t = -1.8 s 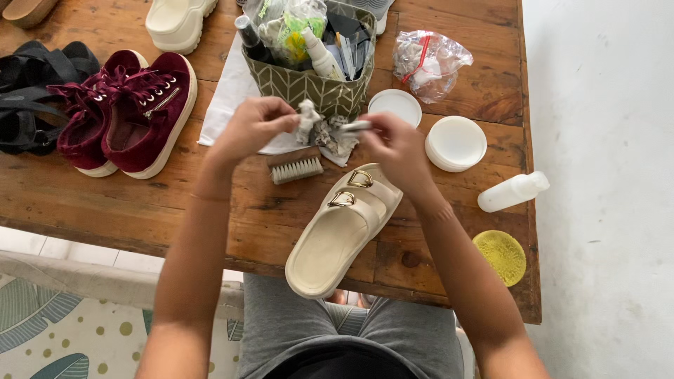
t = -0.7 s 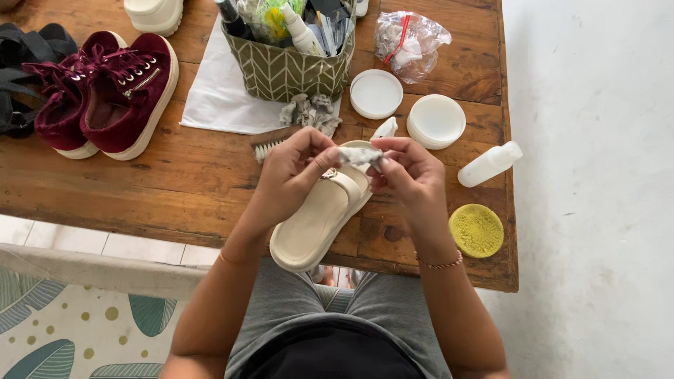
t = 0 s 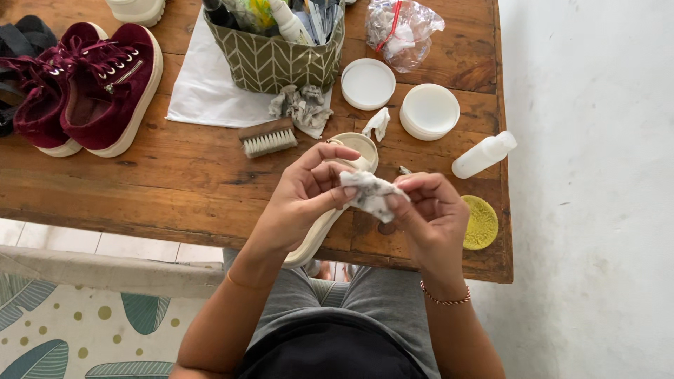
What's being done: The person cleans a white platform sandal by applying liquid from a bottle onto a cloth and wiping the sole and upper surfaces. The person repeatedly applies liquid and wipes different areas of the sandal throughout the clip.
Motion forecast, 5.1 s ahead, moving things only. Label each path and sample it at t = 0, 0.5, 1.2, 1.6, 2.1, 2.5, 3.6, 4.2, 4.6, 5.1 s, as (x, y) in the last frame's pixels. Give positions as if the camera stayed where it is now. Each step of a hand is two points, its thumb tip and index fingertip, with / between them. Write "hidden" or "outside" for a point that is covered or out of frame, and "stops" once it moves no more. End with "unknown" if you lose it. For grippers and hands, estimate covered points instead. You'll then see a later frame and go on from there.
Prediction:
soiled white wiping cloth: (372, 194) (395, 187) (423, 217) (420, 217) (406, 195) (400, 190) (407, 197) (408, 192) (417, 204) (502, 239)
left hand: (359, 191)/(357, 154) (374, 189)/(375, 153) (389, 215)/(391, 164) (408, 225)/(405, 178) (396, 212)/(391, 190) (394, 209)/(394, 167) (395, 214)/(398, 172) (393, 209)/(394, 162) (407, 212)/(412, 167) (368, 160)/(350, 147)
right hand: (388, 198)/(400, 190) (416, 192)/(430, 182) (434, 211)/(435, 223) (436, 213)/(438, 216) (468, 163)/(505, 141) (464, 169)/(463, 163) (451, 164)/(439, 160) (465, 156)/(538, 124) (419, 209)/(414, 187) (511, 240)/(512, 237)

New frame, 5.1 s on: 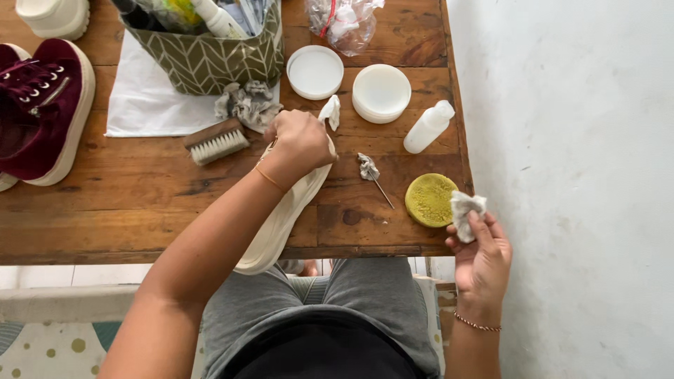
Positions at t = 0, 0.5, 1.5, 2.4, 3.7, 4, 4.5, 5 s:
white platform sandal: (289, 205) (282, 197) (302, 166) (312, 170) (325, 173) (340, 180) (356, 140) (344, 143)
soiled white wiping cloth: (465, 214) (465, 200) (308, 178) (333, 154) (362, 153) (370, 131) (367, 170) (356, 137)
left hand: (326, 152)/(307, 141) (248, 236)/(314, 132) (229, 85)/(326, 107) (249, 118)/(348, 121) (246, 182)/(345, 134) (333, 89)/(385, 117) (338, 66)/(378, 97) (323, 82)/(365, 90)
right hand: (474, 214)/(475, 211) (471, 210)/(471, 197) (312, 187)/(315, 153) (338, 158)/(333, 152) (372, 164)/(362, 158) (380, 143)/(374, 137) (369, 189)/(424, 182) (365, 162)/(358, 132)

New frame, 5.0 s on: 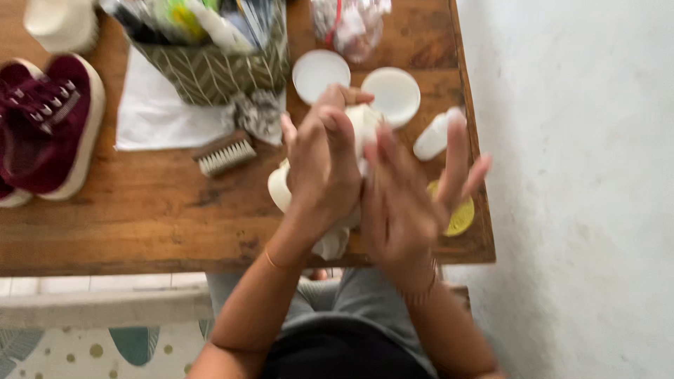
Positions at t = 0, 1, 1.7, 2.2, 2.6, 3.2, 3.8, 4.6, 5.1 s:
white platform sandal: (353, 168) (336, 181) (327, 180) (320, 191) (324, 190) (329, 205) (335, 196) (321, 188) (320, 189)
soiled white wiping cloth: (365, 160) (360, 200) (334, 198) (328, 158) (326, 219) (332, 208) (356, 202) (338, 167) (336, 178)
left hand: (330, 117)/(374, 111) (293, 96)/(346, 97) (271, 99)/(335, 99) (271, 118)/(340, 104) (244, 129)/(360, 128) (336, 129)/(377, 148) (298, 110)/(376, 142) (283, 122)/(355, 132) (272, 116)/(352, 132)
right hand: (375, 186)/(368, 154) (339, 229)/(347, 201) (334, 213)/(342, 184) (335, 198)/(332, 154) (332, 221)/(330, 193) (338, 226)/(341, 215) (354, 216)/(357, 205) (326, 201)/(337, 169) (334, 195)/(349, 161)

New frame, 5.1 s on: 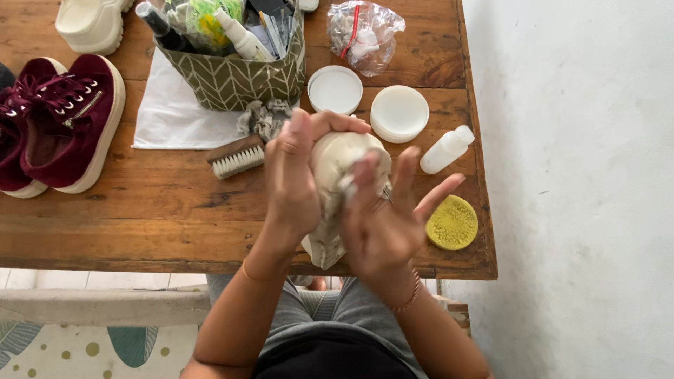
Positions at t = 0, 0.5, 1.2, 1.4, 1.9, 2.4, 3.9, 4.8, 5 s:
white platform sandal: (337, 189) (340, 188) (340, 201) (339, 200) (335, 205) (343, 199) (341, 199) (325, 207) (319, 207)
soiled white wiping cloth: (350, 181) (321, 204) (396, 196) (413, 195) (361, 185) (355, 201) (350, 215) (346, 210) (341, 193)
left hand: (299, 118)/(368, 138) (290, 116)/(362, 137) (304, 125)/(377, 145) (300, 127)/(375, 144) (308, 138)/(380, 150) (312, 146)/(377, 150) (298, 146)/(376, 157) (270, 174)/(347, 163) (278, 183)/(349, 170)
right hand: (346, 197)/(364, 165) (330, 219)/(326, 192) (409, 187)/(403, 183) (433, 184)/(406, 175) (366, 194)/(370, 192) (358, 211)/(359, 195) (349, 235)/(348, 220) (347, 218)/(347, 205) (344, 210)/(342, 195)

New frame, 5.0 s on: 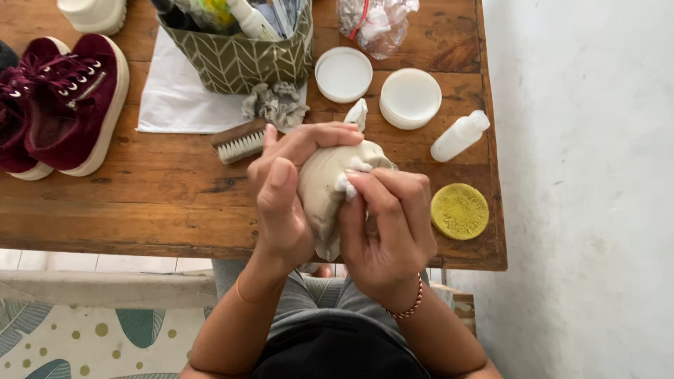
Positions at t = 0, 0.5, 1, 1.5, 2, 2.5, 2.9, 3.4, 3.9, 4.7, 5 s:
white platform sandal: (329, 193) (335, 199) (332, 193) (327, 199) (320, 198) (302, 224) (286, 232) (292, 267) (287, 278) (297, 267) (294, 273)
soiled white wiping cloth: (351, 179) (363, 197) (365, 184) (358, 185) (362, 198) (342, 208) (307, 237) (344, 235) (301, 268) (305, 282) (310, 285)
left hand: (286, 166)/(359, 155) (279, 165)/(360, 154) (276, 165)/(352, 153) (277, 187)/(345, 159) (238, 175)/(316, 149) (287, 230)/(290, 189) (263, 260)/(275, 206) (311, 364)/(282, 211) (321, 329)/(273, 247) (287, 293)/(285, 256) (296, 296)/(285, 258)
right hand: (354, 197)/(352, 182) (372, 215)/(375, 199) (366, 195)/(369, 185) (359, 197)/(360, 186) (365, 203)/(364, 197) (346, 217)/(343, 212) (312, 252)/(312, 235) (350, 244)/(342, 237) (308, 286)/(303, 272) (312, 295)/(307, 280) (319, 298)/(314, 285)

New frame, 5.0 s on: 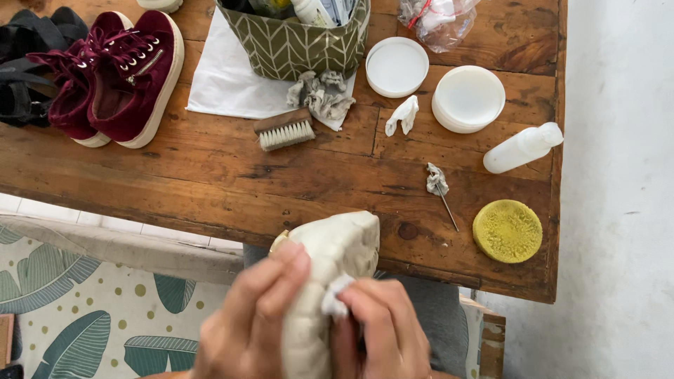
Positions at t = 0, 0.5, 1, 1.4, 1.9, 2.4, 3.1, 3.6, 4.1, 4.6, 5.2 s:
white platform sandal: (321, 284) (323, 282) (320, 288) (320, 280) (317, 272) (316, 270) (308, 272) (296, 271) (304, 278) (310, 270) (307, 278)
soiled white wiping cloth: (336, 296) (337, 285) (335, 298) (336, 275) (333, 279) (330, 276) (320, 273) (319, 248) (332, 258) (320, 268) (321, 257)
left hand: (320, 310)/(314, 266) (303, 285)/(306, 252) (314, 305)/(289, 264) (311, 283)/(292, 258) (318, 281)/(287, 254) (319, 284)/(285, 264) (309, 282)/(273, 256) (314, 312)/(260, 267) (311, 307)/(267, 279) (284, 268)/(270, 268) (341, 330)/(261, 267)
right hand: (345, 313)/(340, 295) (335, 302)/(337, 288) (341, 308)/(340, 300) (340, 286)/(338, 276) (341, 294)/(337, 285) (334, 286)/(331, 277) (327, 283)/(323, 278) (330, 259)/(327, 247) (335, 271)/(330, 261) (327, 277)/(324, 271) (331, 269)/(325, 261)

